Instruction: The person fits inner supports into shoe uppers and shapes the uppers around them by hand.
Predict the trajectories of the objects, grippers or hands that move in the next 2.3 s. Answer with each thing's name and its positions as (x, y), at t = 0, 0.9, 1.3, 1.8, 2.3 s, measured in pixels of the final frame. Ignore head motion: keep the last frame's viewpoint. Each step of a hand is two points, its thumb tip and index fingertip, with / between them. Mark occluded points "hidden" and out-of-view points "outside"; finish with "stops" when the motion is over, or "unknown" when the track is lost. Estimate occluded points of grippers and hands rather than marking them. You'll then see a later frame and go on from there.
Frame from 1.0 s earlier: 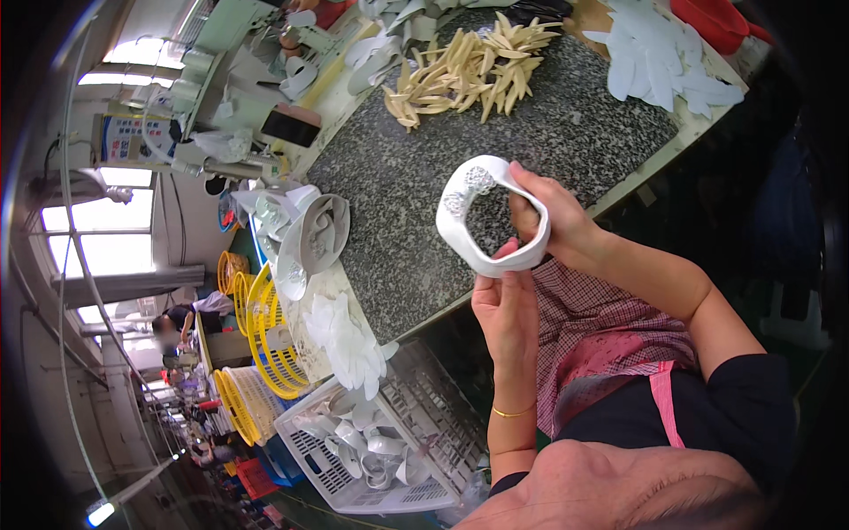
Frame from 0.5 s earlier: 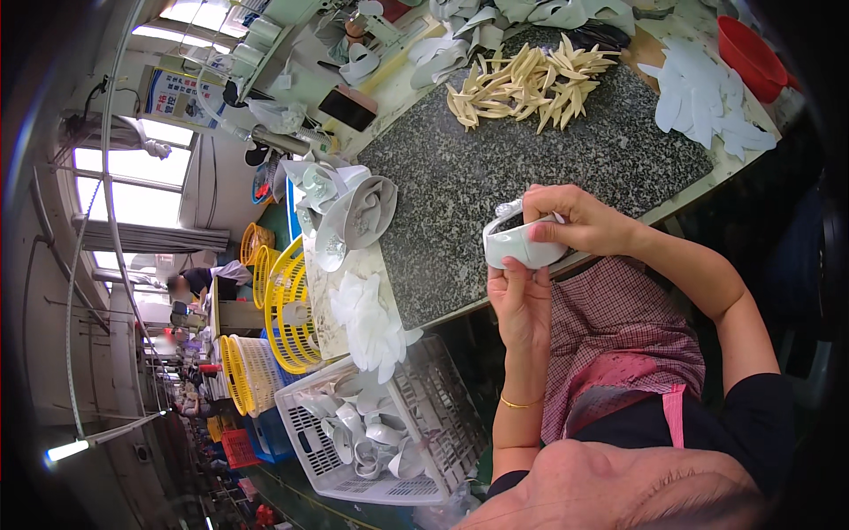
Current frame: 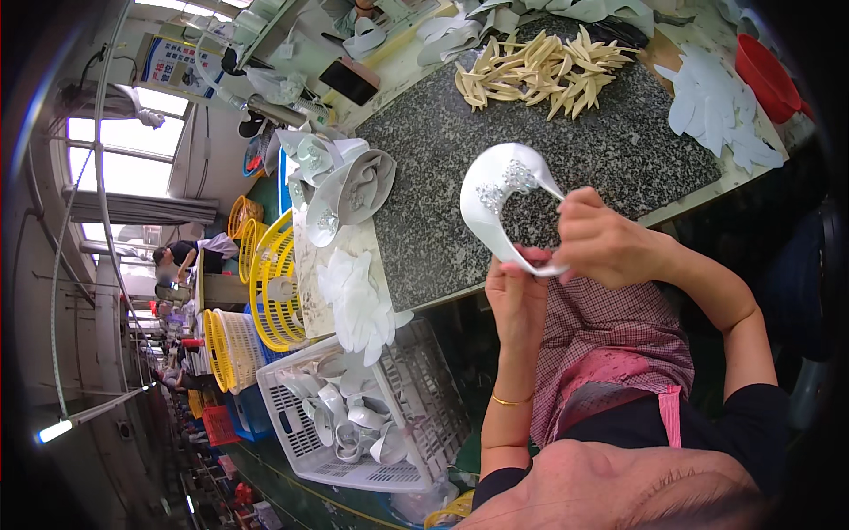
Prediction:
white shoe upper with glitter trim: (504, 205) (352, 373) hidden hidden hidden
white shoe upper with grey lining: (350, 193) (350, 193) (350, 193) (365, 199) (403, 188)
left hand: (498, 263)/(511, 245) (344, 409)/(344, 397) (354, 203)/(334, 188) (400, 187)/(389, 174) (349, 174)/(341, 177)
right hand: (567, 282)/(571, 267) (755, 377)/(717, 332) (539, 382)/(474, 353) (381, 161)/(404, 155) (443, 162)/(457, 174)

